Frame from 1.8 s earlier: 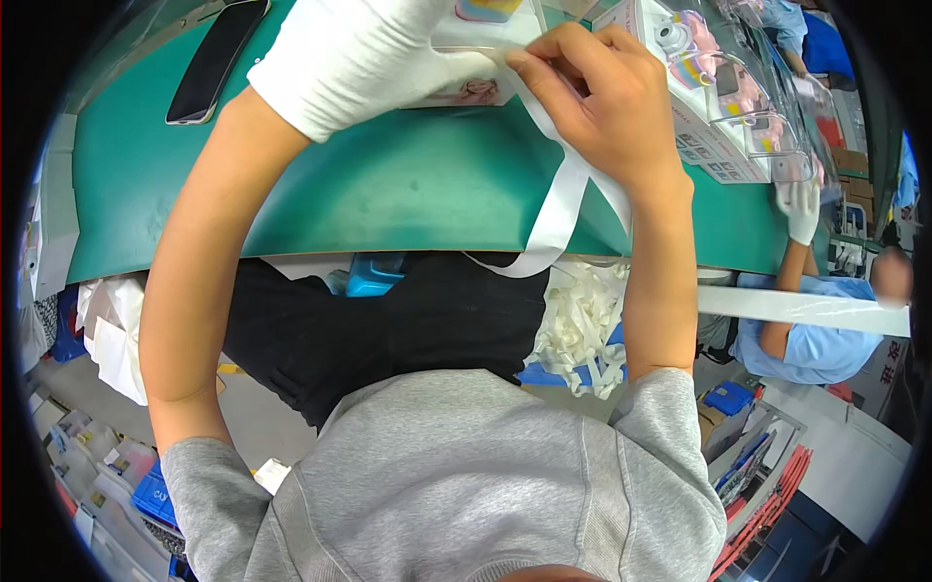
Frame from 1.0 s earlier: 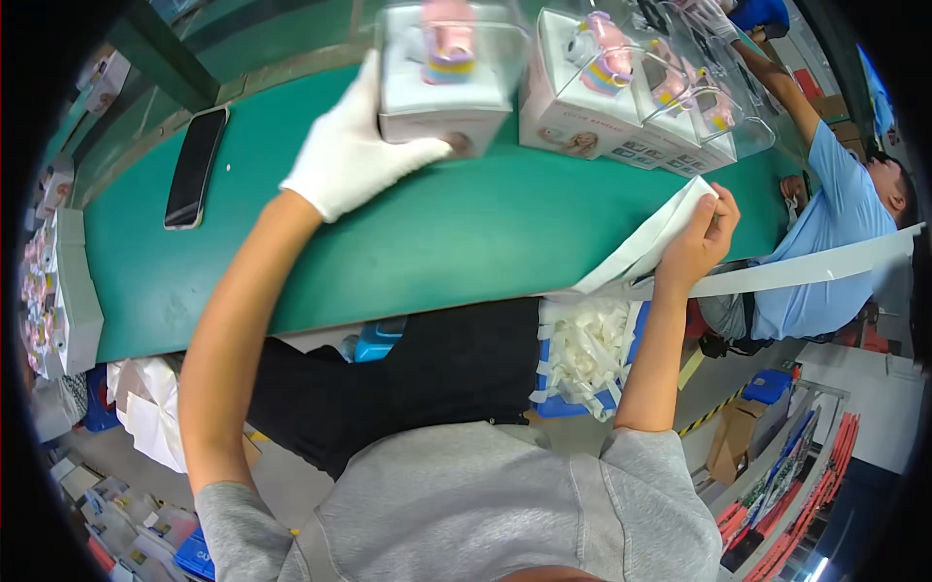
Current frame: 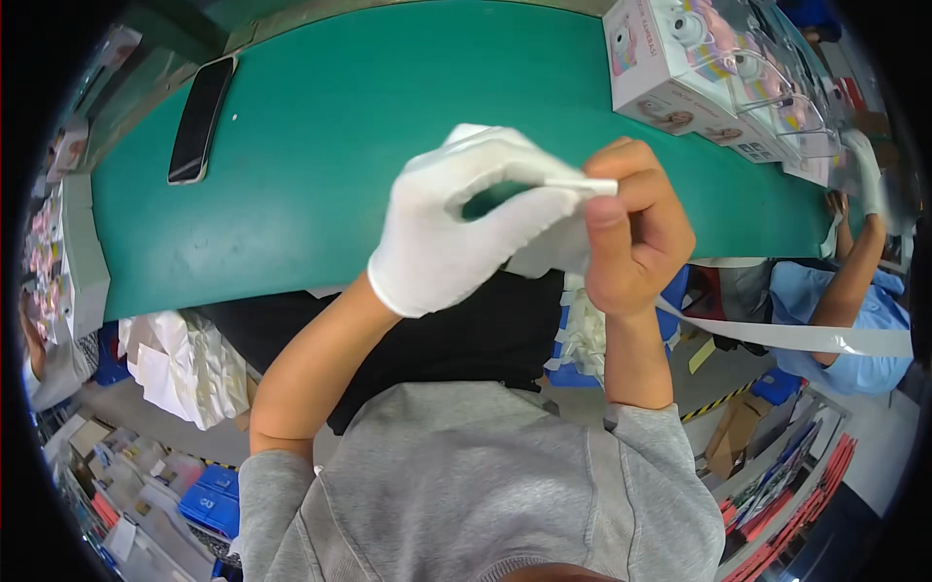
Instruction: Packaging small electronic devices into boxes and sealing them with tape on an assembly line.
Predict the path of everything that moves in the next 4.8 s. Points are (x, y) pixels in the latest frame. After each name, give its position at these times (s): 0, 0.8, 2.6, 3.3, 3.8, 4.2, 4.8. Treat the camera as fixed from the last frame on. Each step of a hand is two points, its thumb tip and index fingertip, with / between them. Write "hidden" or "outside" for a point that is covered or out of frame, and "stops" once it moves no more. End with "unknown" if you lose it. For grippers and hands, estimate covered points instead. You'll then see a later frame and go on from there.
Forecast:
white sticker backing strip: (580, 192) (462, 342) (375, 218) (140, 310) (71, 204) outside outside
left hand: (554, 213)/(571, 179) (462, 352)/(445, 342) (352, 173)/(356, 182) (110, 251)/(104, 237) unknown
right hand: (585, 210)/(592, 203) (411, 394)/(479, 327) unknown

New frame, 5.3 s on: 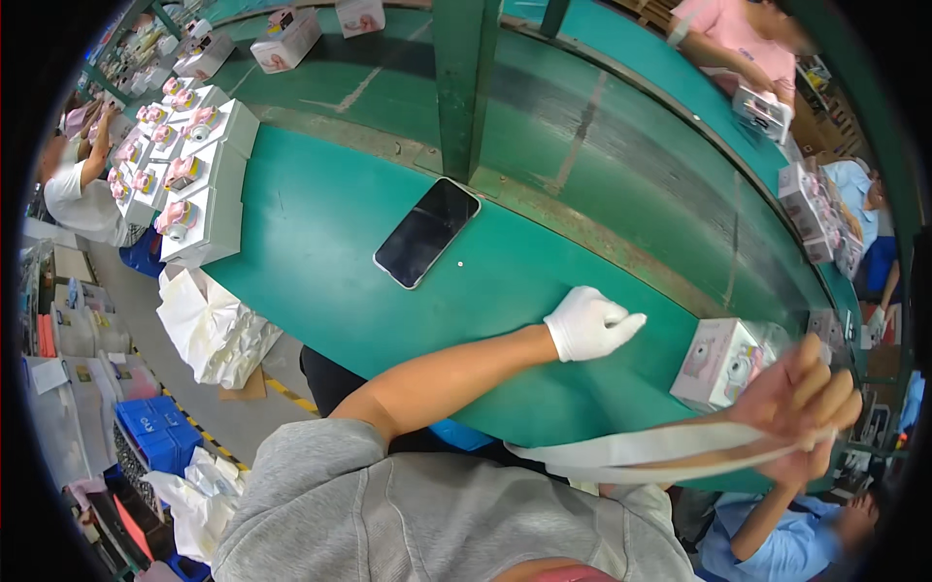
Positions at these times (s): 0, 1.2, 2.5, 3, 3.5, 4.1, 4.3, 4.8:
white sticker backing strip: (670, 444) (618, 428) (616, 437) (616, 436) (626, 432) (572, 425) (567, 421) (572, 457)
toy camera box with clear lid: hidden (512, 29) (534, 31) (539, 59) (621, 272) (609, 362) (600, 348) (606, 340)
left hand: (638, 318)/(602, 332) (468, 302)/(462, 293) (514, 66)/(509, 24) (540, 61)/(531, 54) (574, 298)/(570, 295) (537, 390)/(601, 361) (543, 398)/(606, 356) (548, 382)/(607, 363)
right hand: (824, 441)/(816, 431) (647, 408)/(647, 411) (636, 421)/(639, 426) (635, 421)/(639, 424) (657, 411)/(653, 410) (578, 405)/(582, 401) (570, 397)/(577, 396) (566, 389)/(574, 392)

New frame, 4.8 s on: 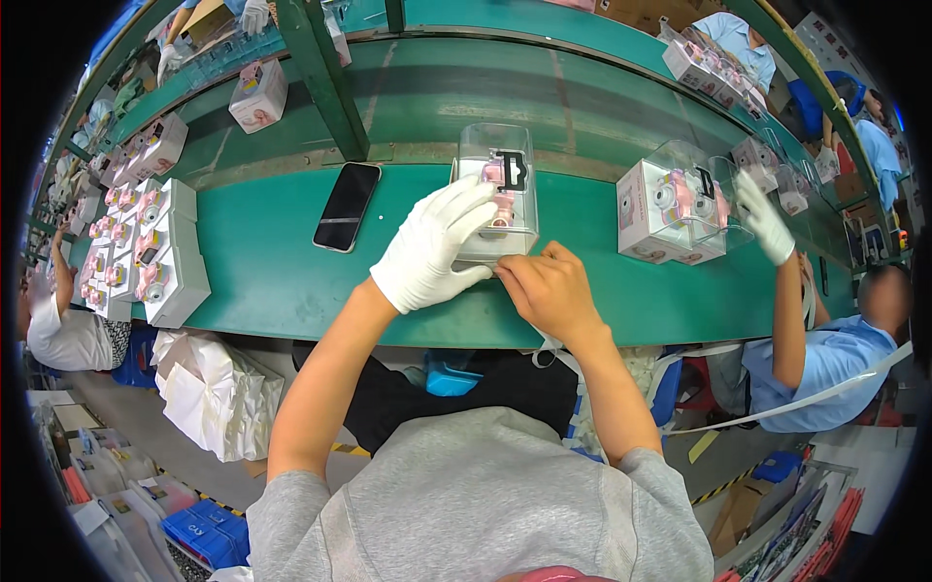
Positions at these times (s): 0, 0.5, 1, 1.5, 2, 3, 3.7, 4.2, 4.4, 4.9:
toy camera box with clear lid: (663, 207) (663, 207) (663, 207) (663, 207) (705, 217) (730, 230) stops
white sticker backing strip: (542, 332) (569, 356) (557, 322) (616, 307) (678, 299) (653, 330) (651, 322) (607, 292) (584, 302) (570, 307)
toy camera box with clear lid: (495, 196) (493, 198) (498, 202) (486, 197) (658, 199) (679, 209) stops
toy camera box with clear lid: hidden hidden hidden hidden hidden (422, 48) (422, 48) (422, 48) (422, 48) (367, 46)
left hand: (481, 268)/(500, 207) (486, 263)/(497, 207) (490, 254)/(488, 202) (485, 269)/(454, 197) (623, 250)/(613, 187) (641, 317)/(649, 303) (636, 321)/(638, 312) (604, 291)/(605, 283) (582, 281)/(584, 275) (394, 82)/(372, 74)
right hand: (503, 271)/(511, 270) (517, 274)/(539, 286) (552, 289)/(556, 294) (642, 279)/(639, 284) (692, 273)/(690, 280) (654, 313)/(662, 312) (667, 304)/(660, 311) (607, 284)/(613, 292) (596, 281)/(595, 290) (582, 278)/(582, 282)

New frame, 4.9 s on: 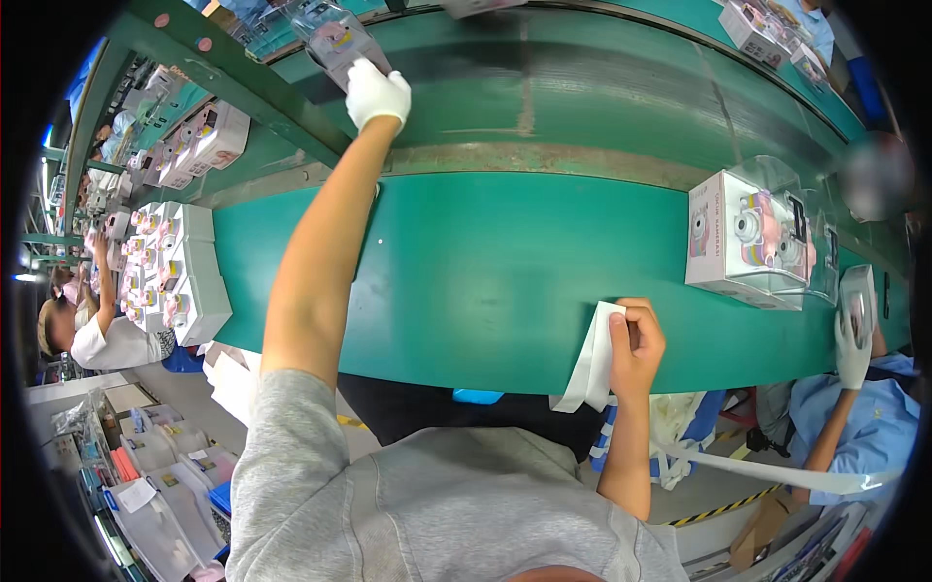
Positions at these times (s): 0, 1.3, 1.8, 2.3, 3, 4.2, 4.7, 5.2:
white sticker backing strip: (597, 349) (537, 373) (523, 375) (526, 389) (703, 346) (563, 470) (522, 521) (552, 432)
toy camera box with clear lid: (341, 44) (480, 269) (488, 274) (482, 264) (537, 214) (744, 233) stops
left hand: (393, 73)/(368, 66) (466, 328)/(474, 324) (471, 324)/(482, 284) (479, 308)/(480, 282) (535, 297)/(517, 238) (551, 471)/(551, 463) (512, 522)/(505, 517) (533, 442)/(537, 435)
right hand: (616, 315)/(615, 320) (530, 342)/(532, 332) (504, 336)/(507, 325) (506, 329)/(528, 323) (740, 317)/(739, 324) (543, 476)/(561, 470) (498, 533)/(528, 517) (545, 440)/(551, 436)

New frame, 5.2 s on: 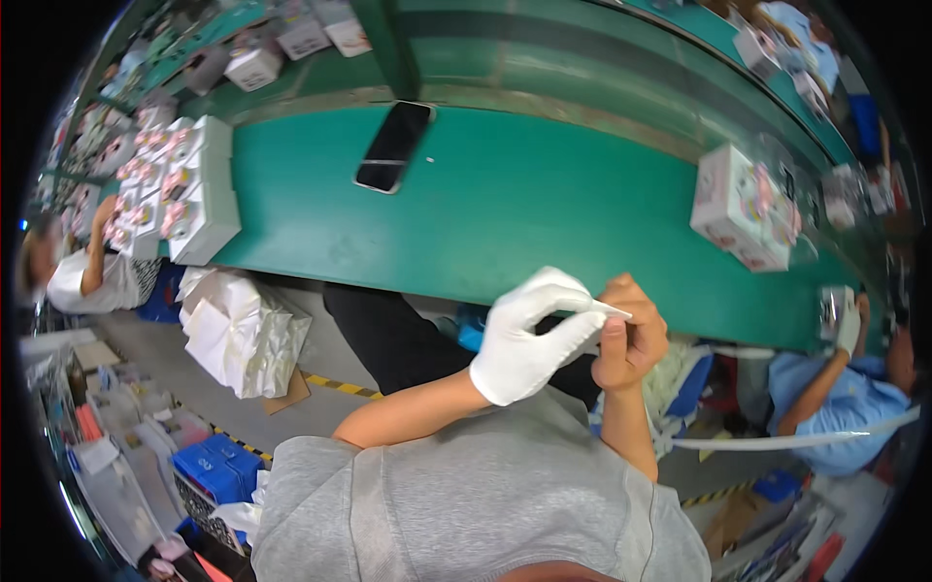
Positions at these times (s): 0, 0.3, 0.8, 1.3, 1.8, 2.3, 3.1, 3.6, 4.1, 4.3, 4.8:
white sticker backing strip: (609, 310) (631, 292) (622, 288) (622, 288) (624, 291) (626, 288) (587, 246) (583, 248) (584, 259) (592, 270) (700, 288)
toy camera box with clear lid: hidden (310, 9) (310, 9) outside outside (560, 59) (606, 132) (586, 117) (585, 118) (586, 121) (572, 120)
left hand: (590, 323)/(594, 314) (436, 143)/(430, 129) (480, 66)/(469, 42) (427, 28)/(404, 25) (401, 17)/(390, 12) (508, 80)/(507, 79) (547, 198)/(582, 109) (553, 189)/(581, 111) (551, 176)/(576, 112) (555, 176)/(576, 112) (551, 194)/(529, 118)
right hand: (605, 316)/(606, 317) (651, 268)/(647, 279) (641, 267)/(641, 276) (640, 271)/(640, 279) (640, 272)/(642, 280) (645, 270)/(643, 278) (577, 203)/(581, 199) (573, 189)/(581, 186) (574, 187)/(591, 188) (588, 205)/(606, 212) (740, 263)/(733, 265)

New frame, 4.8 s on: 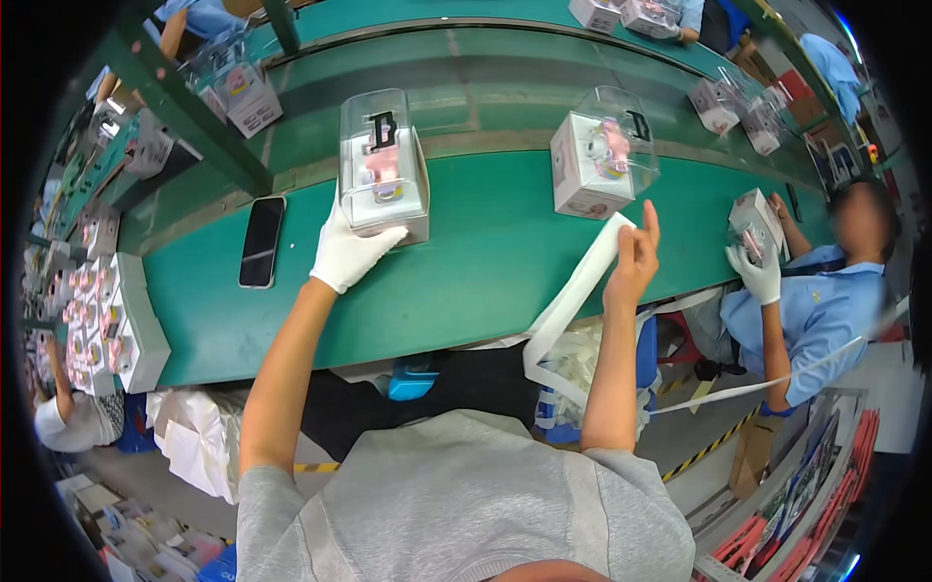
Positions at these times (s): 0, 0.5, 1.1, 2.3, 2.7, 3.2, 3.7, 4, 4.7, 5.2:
white sticker backing strip: (590, 269) (623, 260) (596, 296) (481, 316) (446, 361) (450, 345) (438, 324) (415, 307) (408, 308) (412, 285)
toy camera box with clear lid: (601, 157) (646, 158) (650, 167) stops
toy camera box with clear lid: (382, 167) (581, 160) stops
toy camera box with clear lid: (245, 90) (245, 90) (264, 79) (361, 195) stops
left hand: (403, 237)/(366, 174) (571, 213)/(535, 157) (291, 108)/(278, 104) (406, 297)/(401, 261) (432, 349)/(432, 340) (452, 355)/(450, 346) (434, 330)/(430, 322) (410, 314)/(407, 306) (395, 300)/(396, 296) (372, 252)/(346, 189)
right hand: (625, 227)/(618, 233) (633, 235)/(633, 237) (607, 266)/(608, 275) (482, 300)/(492, 307) (444, 339)/(448, 336) (441, 332)/(470, 340) (442, 319)/(451, 319) (418, 303)/(422, 301) (406, 288)/(414, 292) (394, 257)/(404, 253)

